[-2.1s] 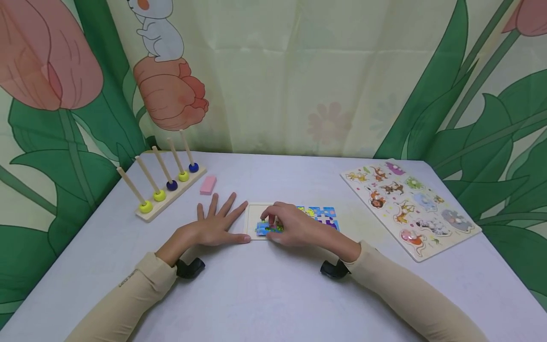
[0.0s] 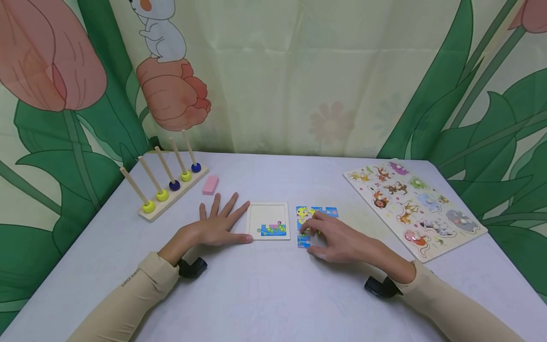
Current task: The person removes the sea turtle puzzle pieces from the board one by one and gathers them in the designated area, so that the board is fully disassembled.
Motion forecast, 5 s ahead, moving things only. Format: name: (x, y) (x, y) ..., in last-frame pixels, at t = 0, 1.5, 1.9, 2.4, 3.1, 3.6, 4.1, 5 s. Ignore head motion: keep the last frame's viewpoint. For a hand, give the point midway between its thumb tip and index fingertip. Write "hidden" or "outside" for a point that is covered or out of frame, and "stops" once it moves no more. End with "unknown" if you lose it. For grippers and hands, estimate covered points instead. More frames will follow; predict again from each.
right hand: (307, 243) (269, 232) (267, 232) (267, 232) (268, 232) (269, 232) (267, 233) (276, 229)

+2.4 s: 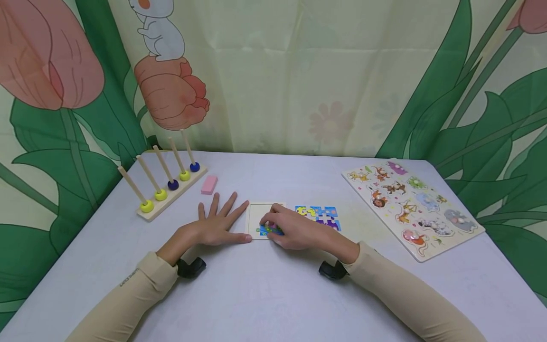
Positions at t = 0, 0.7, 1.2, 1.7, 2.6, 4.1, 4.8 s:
blue and green edge puzzle piece: (266, 230) (266, 229) (266, 229) (266, 229) (272, 227) (320, 241) (320, 241)
right hand: (266, 232) (267, 232) (268, 232) (266, 232) (275, 229) (323, 244) (322, 245)

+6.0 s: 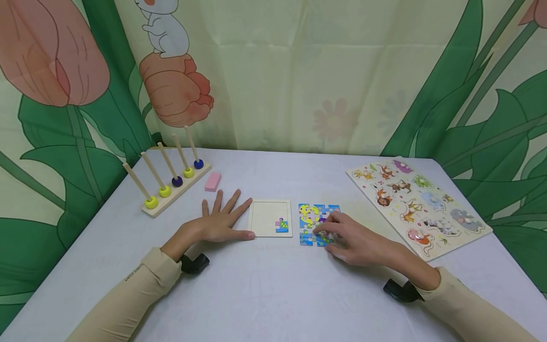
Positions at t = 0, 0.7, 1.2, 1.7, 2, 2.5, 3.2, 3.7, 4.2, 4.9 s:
pink, green and blue corner puzzle piece: (282, 226) (282, 226) (282, 227) (282, 226) (282, 226) (281, 226) (297, 228) (325, 235) (339, 239) (341, 240)
right hand: (323, 243) (289, 229) (286, 229) (286, 229) (286, 228) (285, 229) (302, 229) (330, 237) (344, 242) (345, 243)

